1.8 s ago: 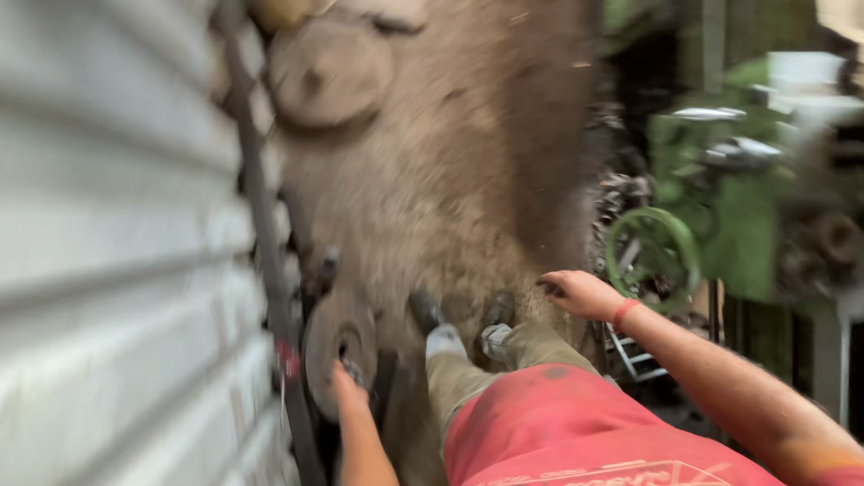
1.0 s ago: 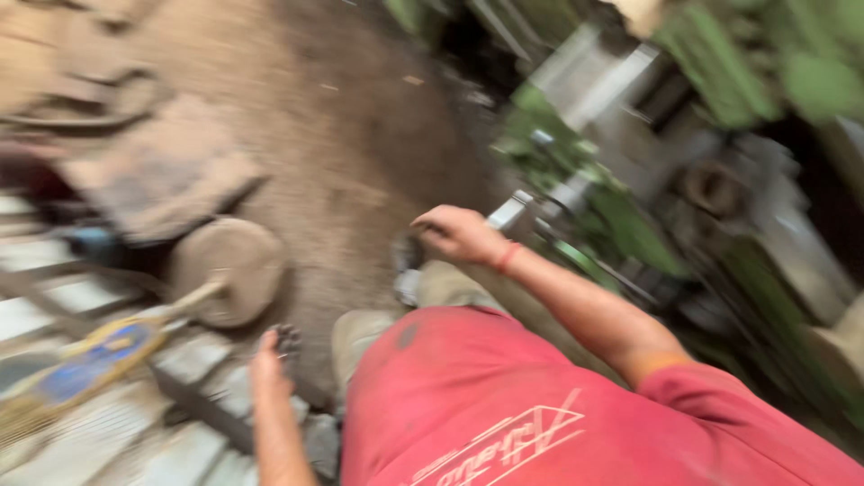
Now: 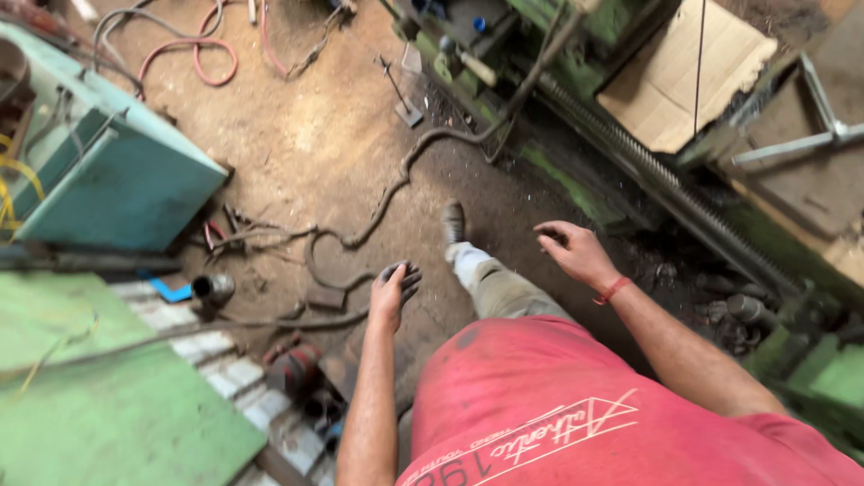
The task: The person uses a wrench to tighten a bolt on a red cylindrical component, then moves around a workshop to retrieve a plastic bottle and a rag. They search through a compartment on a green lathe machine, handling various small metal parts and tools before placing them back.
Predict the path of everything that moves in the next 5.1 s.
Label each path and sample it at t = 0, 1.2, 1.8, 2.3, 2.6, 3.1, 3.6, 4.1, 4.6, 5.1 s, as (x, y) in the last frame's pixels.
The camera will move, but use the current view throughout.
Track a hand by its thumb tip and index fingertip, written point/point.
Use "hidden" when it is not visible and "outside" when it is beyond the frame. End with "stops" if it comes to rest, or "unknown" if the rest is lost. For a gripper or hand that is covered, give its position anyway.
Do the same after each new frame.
blue bottle cap: (479, 24) outside outside hidden hidden hidden outside outside outside outside
left hand: (402, 262)/(409, 259) outside outside outside outside outside outside outside outside outside
right hand: (542, 240)/(538, 229) (464, 3)/(477, 5) outside outside outside outside outside outside outside outside

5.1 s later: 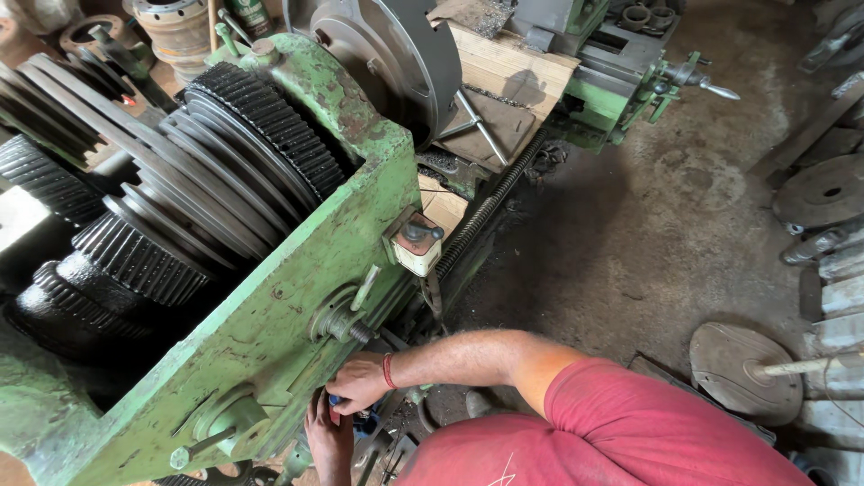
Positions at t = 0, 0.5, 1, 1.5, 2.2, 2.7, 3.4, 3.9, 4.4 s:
clear plastic bottle: (333, 412) (324, 452) outside outside outside outside outside outside outside
blue bottle cap: (333, 400) (308, 450) outside outside outside outside outside outside outside
blue and white bottle label: hidden hidden outside outside outside outside outside (417, 472) (417, 472)
left hand: (345, 401)/(324, 382) (330, 450)/(295, 439) outside outside outside outside outside outside outside
right hand: (331, 417)/(338, 392) (372, 402)/(368, 387) (397, 455)/(393, 450) outside outside outside outside outside outside

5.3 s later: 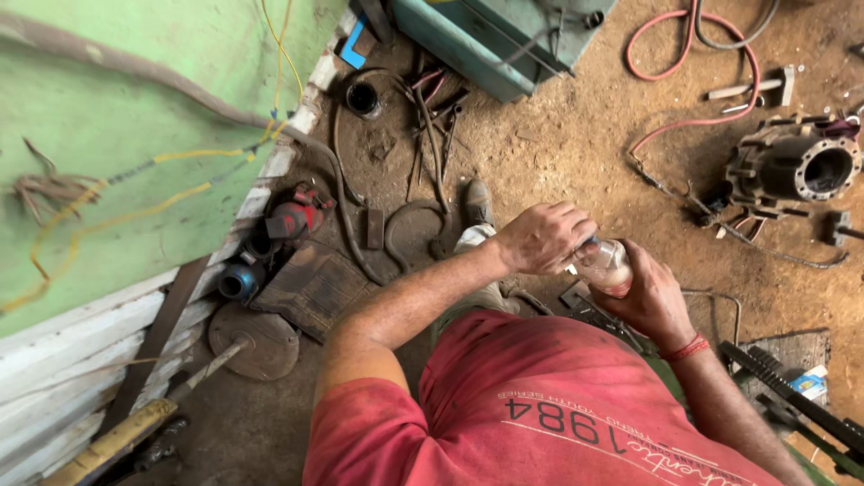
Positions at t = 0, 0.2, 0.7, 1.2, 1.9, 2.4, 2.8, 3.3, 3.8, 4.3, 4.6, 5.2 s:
clear plastic bottle: (606, 266) (603, 227) (554, 153) (487, 142) (473, 155) (422, 95) (423, 33) (397, 13) (395, 12) (412, 105) (442, 142) (655, 179)
blue bottle cap: (589, 243) (572, 203) (520, 135) (379, 187) (453, 215) (504, 222) (516, 203) (519, 197) (518, 195) (501, 196) (427, 189) (601, 148)
left hand: (596, 250)/(584, 231) (595, 199)/(564, 211) (527, 146)/(525, 117) (398, 181)/(395, 178) (463, 202)/(465, 204) (507, 215)/(512, 216) (517, 196)/(523, 197) (522, 190)/(525, 190) (520, 187)/(525, 187) (504, 194)/(505, 191) (429, 194)/(431, 198) (588, 168)/(601, 135)
right hand: (592, 291)/(619, 239) (595, 252)/(618, 203) (557, 181)/(560, 120) (502, 166)/(493, 153) (452, 169)/(453, 118) (419, 108)/(410, 76) (404, 58)/(388, 40) (383, 59)/(362, 41) (382, 48)/(356, 36) (407, 121)/(400, 80) (453, 168)/(432, 118) (615, 207)/(626, 130)

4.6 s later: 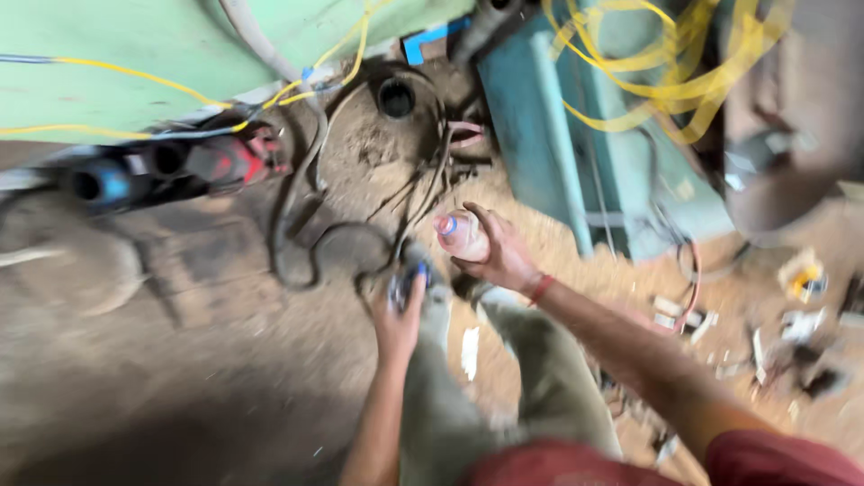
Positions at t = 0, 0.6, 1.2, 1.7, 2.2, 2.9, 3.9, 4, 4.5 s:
clear plastic bottle: (466, 238) outside outside outside outside outside outside stops
blue bottle cap: (420, 271) (669, 455) outside outside outside outside hidden hidden hidden
left hand: (420, 280)/(418, 281) (644, 464)/(679, 447) outside outside outside outside outside outside outside
right hand: (456, 265)/(469, 205) (609, 460)/(668, 406) outside outside outside outside outside outside outside

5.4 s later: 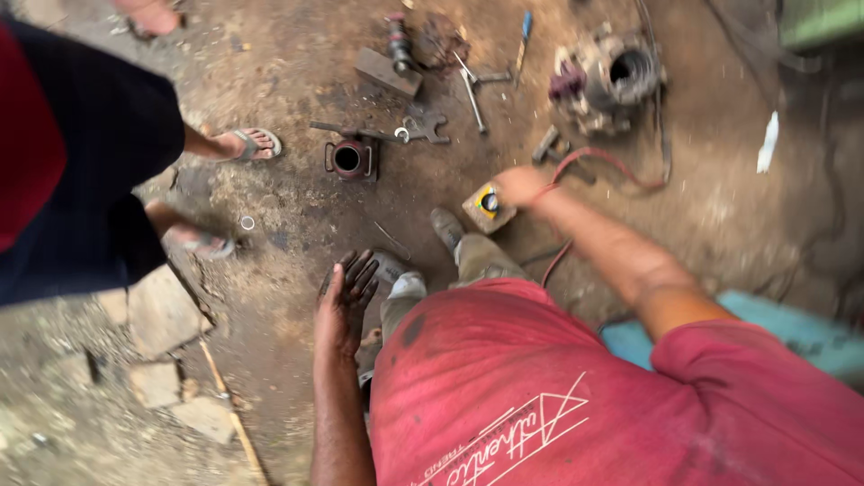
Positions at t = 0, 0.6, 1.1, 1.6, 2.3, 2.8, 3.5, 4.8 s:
left hand: (336, 265)/(353, 252) (346, 161)/(357, 164) outside/(406, 6) outside outside outside outside outside
right hand: (496, 198)/(495, 189) (533, 267)/(528, 269) (591, 72)/(590, 68) outside outside outside outside outside

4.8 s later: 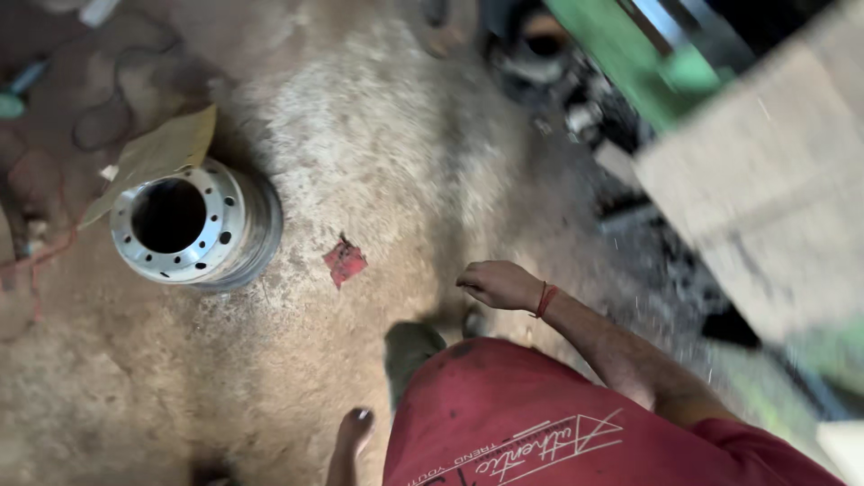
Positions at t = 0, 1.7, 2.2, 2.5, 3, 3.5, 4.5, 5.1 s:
left hand: (380, 398)/(375, 395) outside outside outside outside outside outside outside
right hand: (469, 291)/(464, 285) outside unknown

